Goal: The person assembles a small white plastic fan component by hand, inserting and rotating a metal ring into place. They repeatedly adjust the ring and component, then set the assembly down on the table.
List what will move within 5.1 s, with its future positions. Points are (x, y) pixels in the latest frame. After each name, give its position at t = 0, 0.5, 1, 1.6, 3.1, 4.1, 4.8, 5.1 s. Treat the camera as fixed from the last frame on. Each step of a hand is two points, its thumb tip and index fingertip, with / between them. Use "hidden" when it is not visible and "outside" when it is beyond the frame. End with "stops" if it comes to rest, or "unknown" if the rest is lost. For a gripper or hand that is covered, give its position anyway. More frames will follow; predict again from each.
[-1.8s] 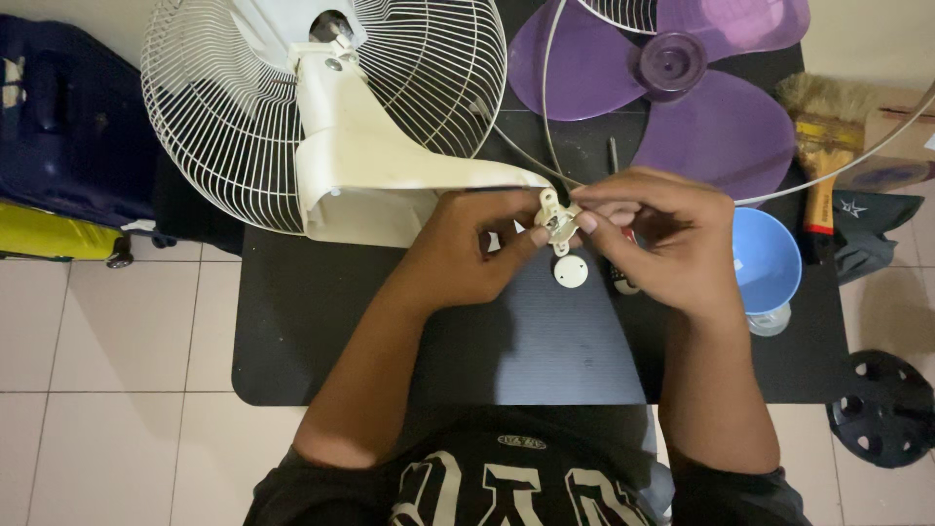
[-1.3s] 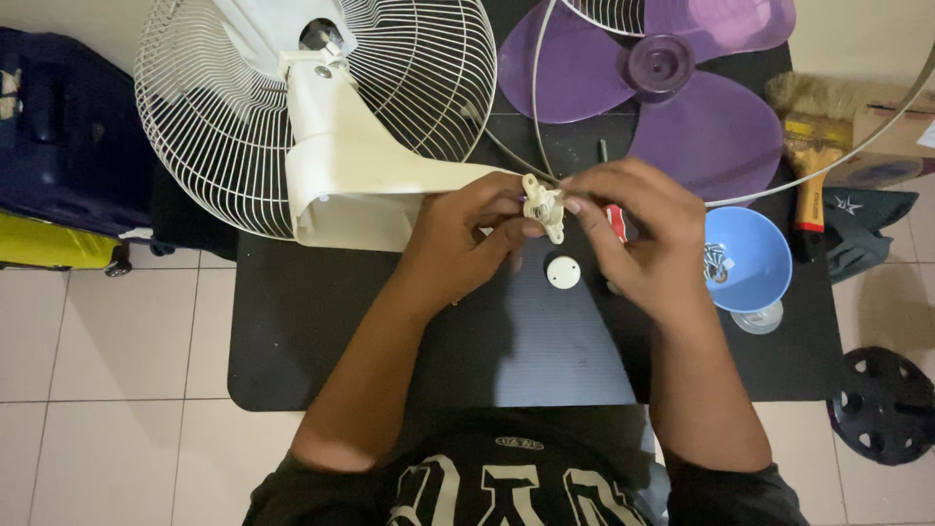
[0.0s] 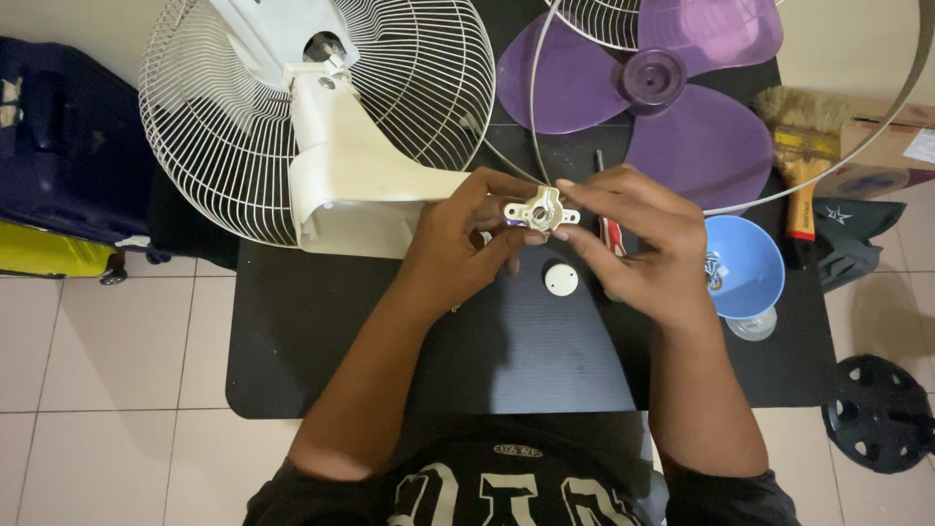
small white plastic fan component: (542, 213) (540, 214) (538, 215) (526, 219) (533, 211) (546, 215) (624, 136) (558, 175)
left hand: (532, 232)/(531, 190) (538, 240)/(537, 190) (544, 237)/(541, 188) (530, 222)/(529, 203) (539, 218)/(528, 198) (528, 211)/(523, 205) (507, 213)/(509, 215) (531, 223)/(531, 225)
right hand: (561, 231)/(568, 182) (559, 233)/(560, 186) (557, 232)/(561, 186) (542, 242)/(545, 188) (554, 225)/(558, 194) (563, 222)/(560, 199) (638, 157)/(653, 137) (584, 197)/(593, 172)

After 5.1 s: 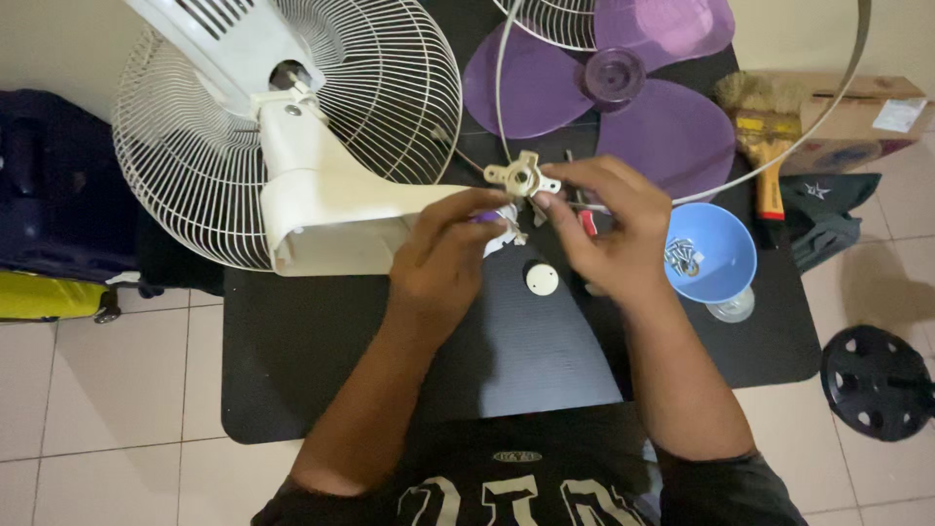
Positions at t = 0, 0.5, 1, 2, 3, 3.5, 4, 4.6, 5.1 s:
small white plastic fan component: (522, 177) (514, 197) (522, 183) (519, 187) (513, 203) (511, 202) (509, 204) stops
left hand: (498, 225)/(497, 226) (515, 239)/(515, 234) (502, 228)/(505, 215) (478, 212)/(505, 179) (486, 215)/(493, 193) (497, 233)/(503, 212) (504, 222)/(496, 213) (520, 242)/(500, 211) (514, 232)/(503, 204)
right hand: (548, 196)/(553, 172) (536, 213)/(542, 189) (545, 205)/(550, 181) (538, 206)/(540, 180) (528, 217)/(527, 192) (530, 216)/(532, 191) (523, 223)/(522, 197) (527, 226)/(526, 200) (534, 224)/(534, 197)

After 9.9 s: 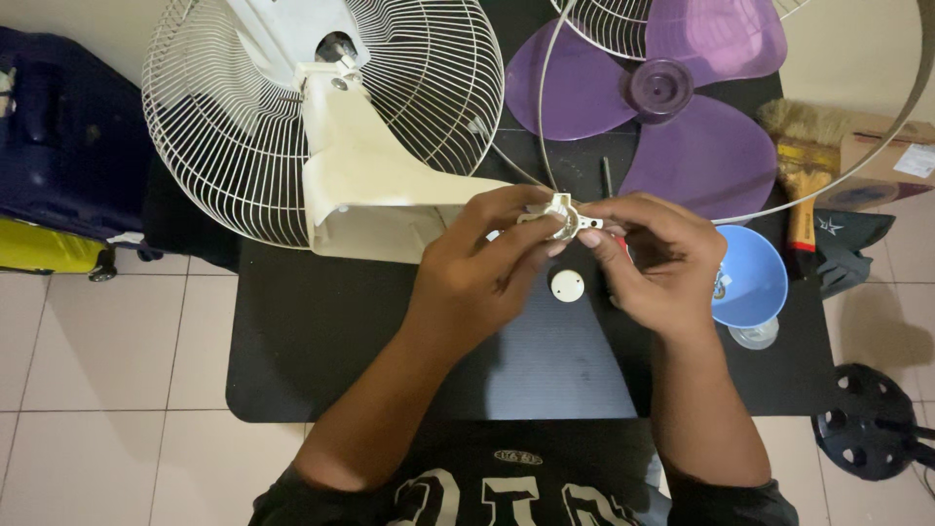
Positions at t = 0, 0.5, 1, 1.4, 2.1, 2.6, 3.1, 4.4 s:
left hand: (559, 245)/(561, 217) (561, 248)/(560, 215) (557, 246)/(552, 218) (535, 238)/(546, 216) (529, 215)/(534, 198) (533, 238)/(544, 179) (551, 250)/(557, 198) (547, 248)/(544, 197)
right hand: (582, 231)/(589, 208) (582, 234)/(587, 212) (581, 231)/(588, 211) (582, 234)/(587, 211) (562, 232)/(565, 207) (575, 236)/(589, 212) (586, 229)/(599, 202) (565, 239)/(575, 220)

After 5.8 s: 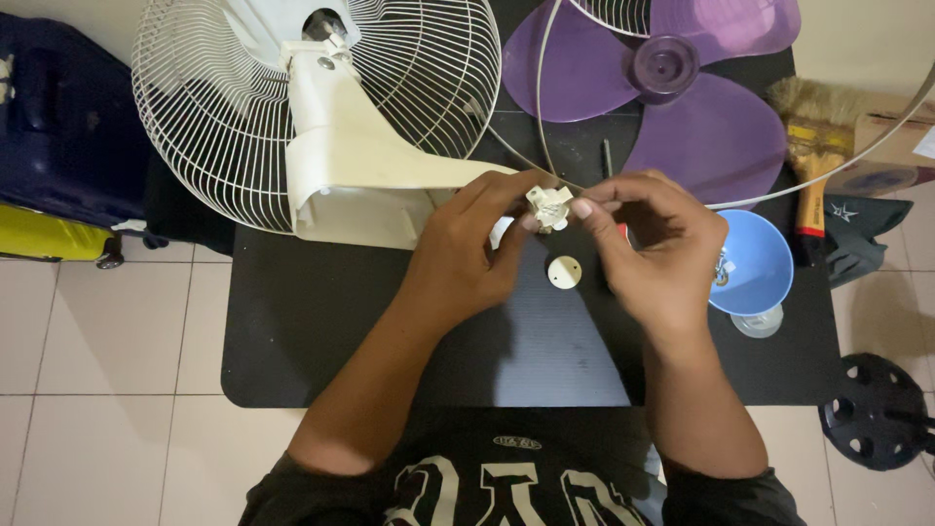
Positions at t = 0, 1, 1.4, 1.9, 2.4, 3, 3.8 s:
small white plastic fan component: (549, 206) (541, 205) (540, 206) (536, 213) (537, 227) (537, 216) (542, 200)
left hand: (536, 216)/(543, 170) (531, 216)/(537, 179) (541, 220)/(541, 181) (536, 220)/(530, 183) (551, 248)/(542, 189) (557, 234)/(549, 185) (557, 219)/(540, 179)
right hand: (581, 203)/(591, 195) (572, 206)/(582, 204) (562, 205)/(572, 209) (565, 215)/(561, 189) (558, 226)/(557, 211) (558, 215)/(569, 212) (565, 201)/(576, 194)

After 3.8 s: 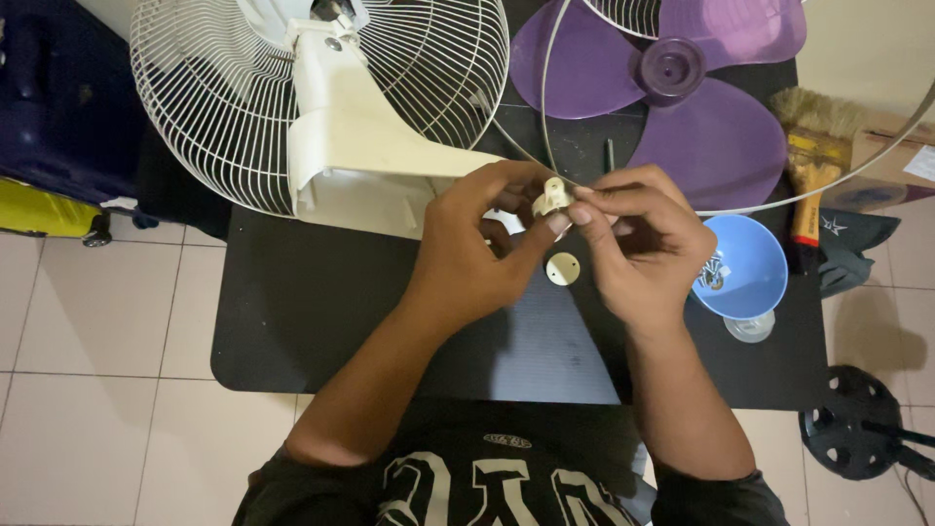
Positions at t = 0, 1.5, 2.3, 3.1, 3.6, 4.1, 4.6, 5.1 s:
small white plastic fan component: (552, 200) (553, 196) (554, 177) (568, 167) (560, 162) (557, 165) (563, 172) (556, 168)
left hand: (567, 220)/(551, 179) (546, 208)/(550, 168) (538, 195)/(536, 160) (545, 181)/(552, 148) (543, 185)/(552, 139) (548, 194)/(549, 146) (547, 196)/(551, 153) (548, 197)/(542, 152)
right hand: (575, 202)/(586, 196) (567, 216)/(594, 207) (562, 197)/(569, 185) (567, 193)/(584, 173) (570, 190)/(572, 165) (563, 186)/(571, 174) (571, 195)/(577, 173) (570, 193)/(577, 168)

